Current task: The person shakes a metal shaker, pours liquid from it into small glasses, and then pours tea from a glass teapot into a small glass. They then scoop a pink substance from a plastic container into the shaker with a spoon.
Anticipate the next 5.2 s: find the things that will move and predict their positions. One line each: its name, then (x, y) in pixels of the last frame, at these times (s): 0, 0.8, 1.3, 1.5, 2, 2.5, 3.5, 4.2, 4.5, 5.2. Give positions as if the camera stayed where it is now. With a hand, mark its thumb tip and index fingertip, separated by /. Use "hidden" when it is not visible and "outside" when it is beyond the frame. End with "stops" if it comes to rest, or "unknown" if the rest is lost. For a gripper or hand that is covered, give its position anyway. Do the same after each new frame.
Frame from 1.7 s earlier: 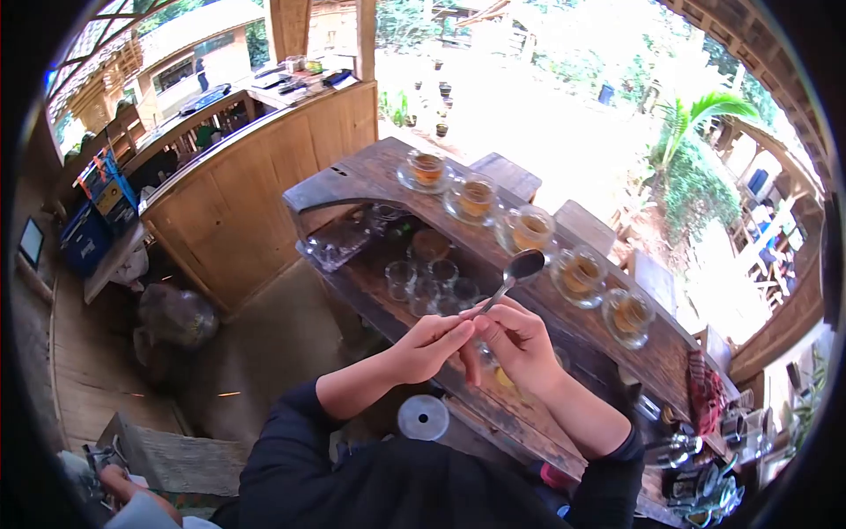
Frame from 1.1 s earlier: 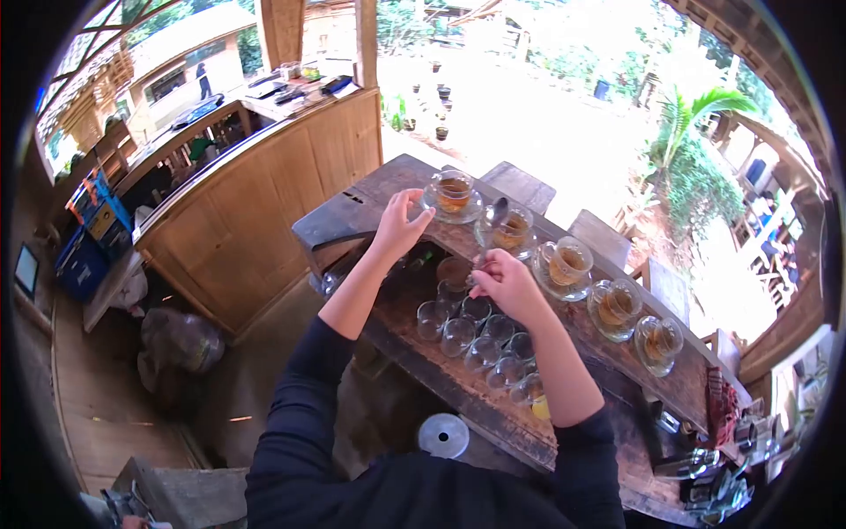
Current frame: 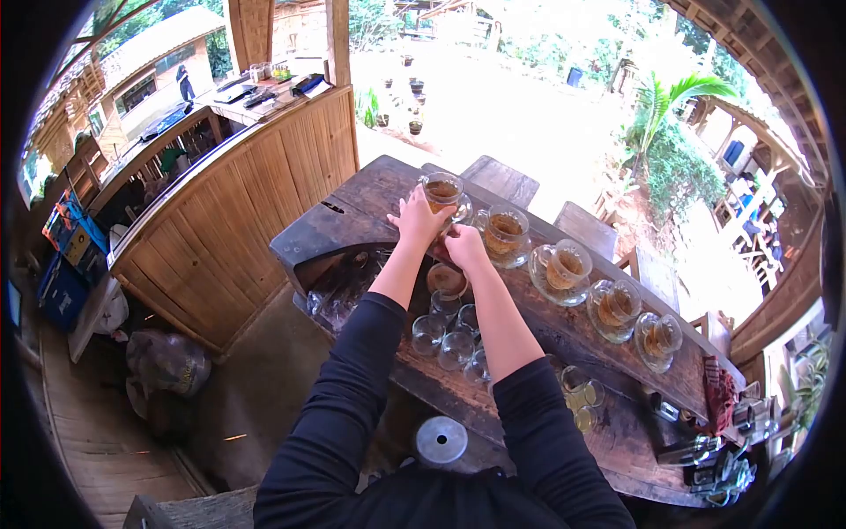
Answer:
left hand: (455, 212)/(416, 187) (457, 213)/(416, 186) (454, 208)/(424, 178) (510, 298)/(515, 254) (578, 484)/(596, 471) (677, 495)/(672, 500) unknown
right hand: (445, 237)/(439, 235) (443, 231)/(450, 217) (468, 295)/(476, 252) (540, 398)/(546, 363) (637, 506)/(662, 491) (709, 527)/(718, 523) unknown

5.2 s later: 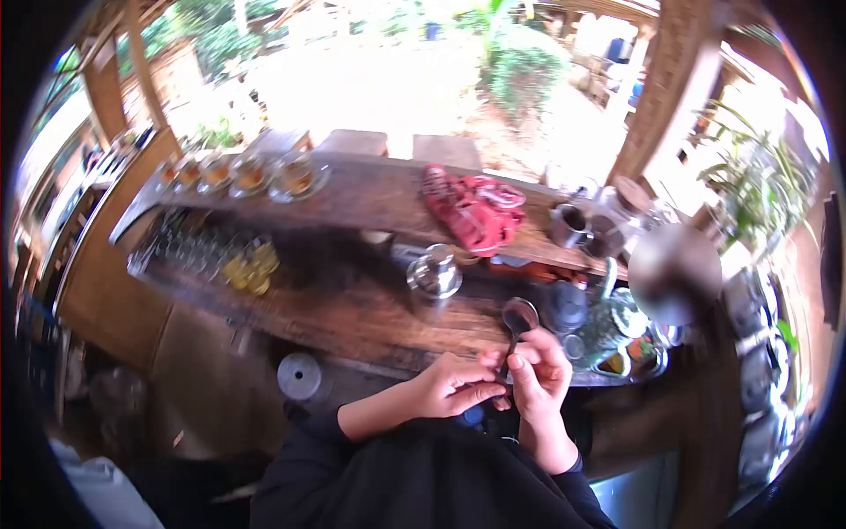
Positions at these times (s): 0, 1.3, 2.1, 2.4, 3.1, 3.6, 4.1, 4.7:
metal teaspoon: (513, 341) (183, 229) (186, 180) stops
left hand: (499, 391)/(504, 388) (164, 258)/(170, 258) (190, 163)/(166, 145) (191, 159)/(169, 140) (194, 161)/(176, 140) (174, 155)/(168, 139) (122, 231)/(127, 210) (180, 267)/(182, 271)
right hand: (512, 359)/(520, 321) (173, 258)/(174, 240) (178, 186)/(189, 176) (178, 188)/(189, 181) (176, 185)/(190, 181) (162, 189)/(177, 172) (133, 225)/(139, 194) (184, 308)/(190, 301)

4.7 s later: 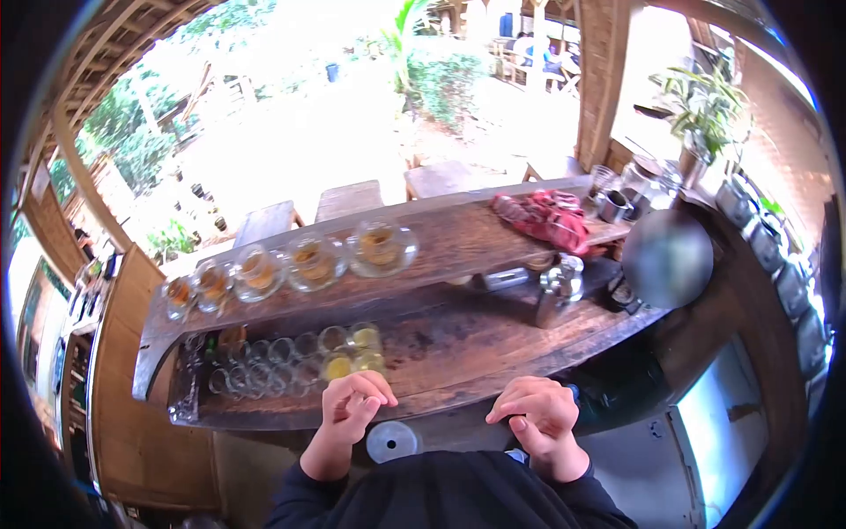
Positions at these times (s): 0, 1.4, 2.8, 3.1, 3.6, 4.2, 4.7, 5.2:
metal teaspoon: hidden hidden (701, 286) (655, 290) (433, 377) (294, 300) (269, 279) (268, 281)
left hand: (380, 398)/(384, 400) (701, 262)/(699, 258) (689, 317)/(690, 320) (653, 318)/(655, 315) (432, 410)/(438, 402) (245, 313)/(231, 294) (263, 274)/(235, 246) (261, 271)/(234, 239)
right hand: (509, 418)/(505, 409) (712, 170)/(710, 156) (714, 274)/(713, 258) (659, 310)/(650, 304) (421, 400)/(405, 403) (299, 343)/(291, 307) (268, 312)/(273, 279) (263, 297)/(262, 300)

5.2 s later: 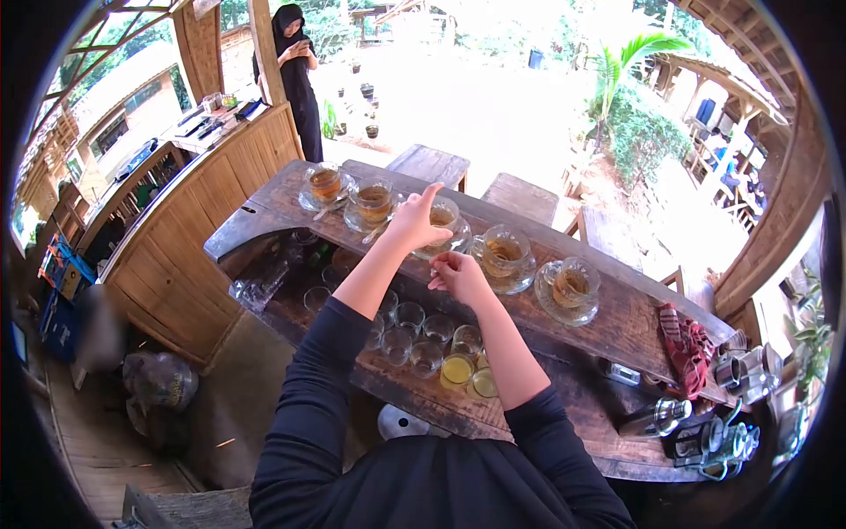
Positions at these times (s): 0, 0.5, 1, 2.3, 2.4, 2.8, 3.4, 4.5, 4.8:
left hand: (448, 236)/(438, 184) (450, 236)/(440, 186) (447, 234)/(435, 185) (448, 436)/(448, 431) (451, 433)/(452, 426) (539, 459)/(544, 456) (705, 492)/(713, 488) (729, 461)/(735, 459) (729, 459)/(735, 457)
right hand: (435, 263)/(431, 263) (438, 257)/(430, 261) (435, 263)/(429, 259) (514, 490)/(516, 491) (526, 505)/(530, 507) (593, 527)/(603, 526) (727, 510)/(731, 506) (805, 366)/(803, 366) (809, 366)/(806, 366)

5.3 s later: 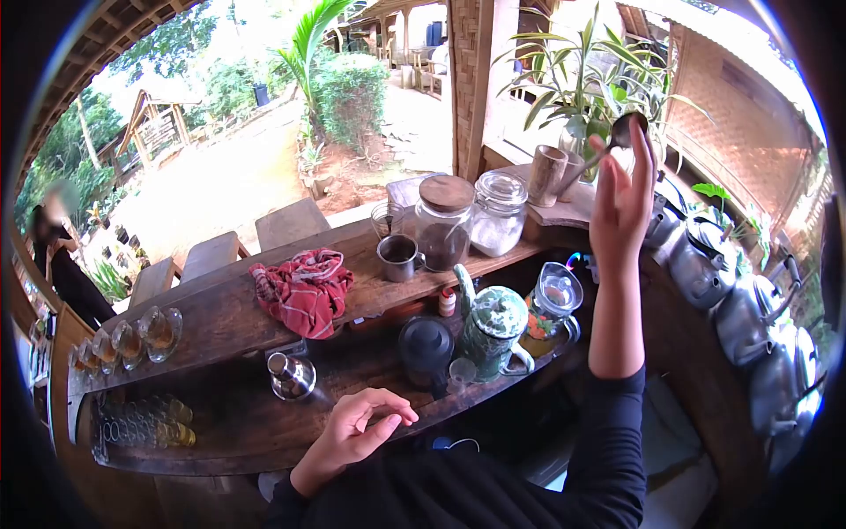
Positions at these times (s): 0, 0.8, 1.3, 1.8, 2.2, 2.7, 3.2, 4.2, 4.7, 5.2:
metal teaspoon: (598, 156) (329, 448) (179, 466) (128, 460) (123, 390) (132, 359) (134, 349) (136, 353) stops
left hand: (396, 418)/(404, 404) (333, 483)/(355, 482) (190, 497)/(202, 498) (139, 486)/(137, 474) (125, 441)/(127, 433) (118, 354)/(99, 329) (123, 346)/(103, 316) (124, 348)/(106, 319) (118, 347)/(99, 323) (100, 381)/(81, 360)
right hand: (611, 160)/(634, 123) (335, 460)/(318, 426) (170, 487)/(170, 488) (117, 480)/(119, 481) (124, 420)/(127, 423) (132, 379)/(135, 376) (128, 362)/(134, 350) (132, 373)/(134, 353) (131, 376)/(132, 357) (126, 384)/(126, 367)

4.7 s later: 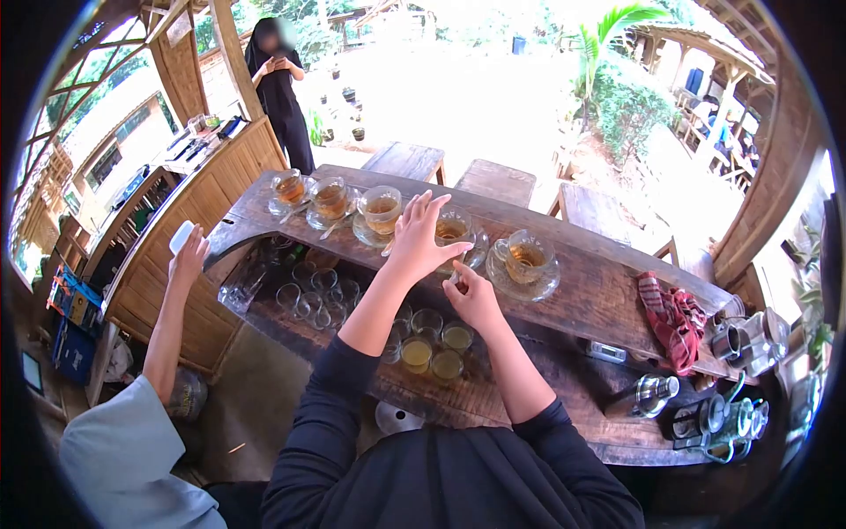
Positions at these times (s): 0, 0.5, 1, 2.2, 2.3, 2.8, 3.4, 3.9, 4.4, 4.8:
metal teaspoon: hidden hidden hidden hidden hidden (806, 337) hidden hidden (666, 495) (519, 469)
left hand: (467, 249)/(445, 197) (453, 295)/(427, 243) (440, 471)/(447, 435) (725, 515)/(736, 504) (734, 508)/(743, 498) (756, 481)/(761, 473) (754, 475)/(758, 467) (746, 482)/(751, 470) (638, 510)/(632, 515) (499, 488)/(516, 472)
right hand: (446, 285)/(457, 262) (448, 298)/(459, 276) (479, 480)/(477, 467) unknown

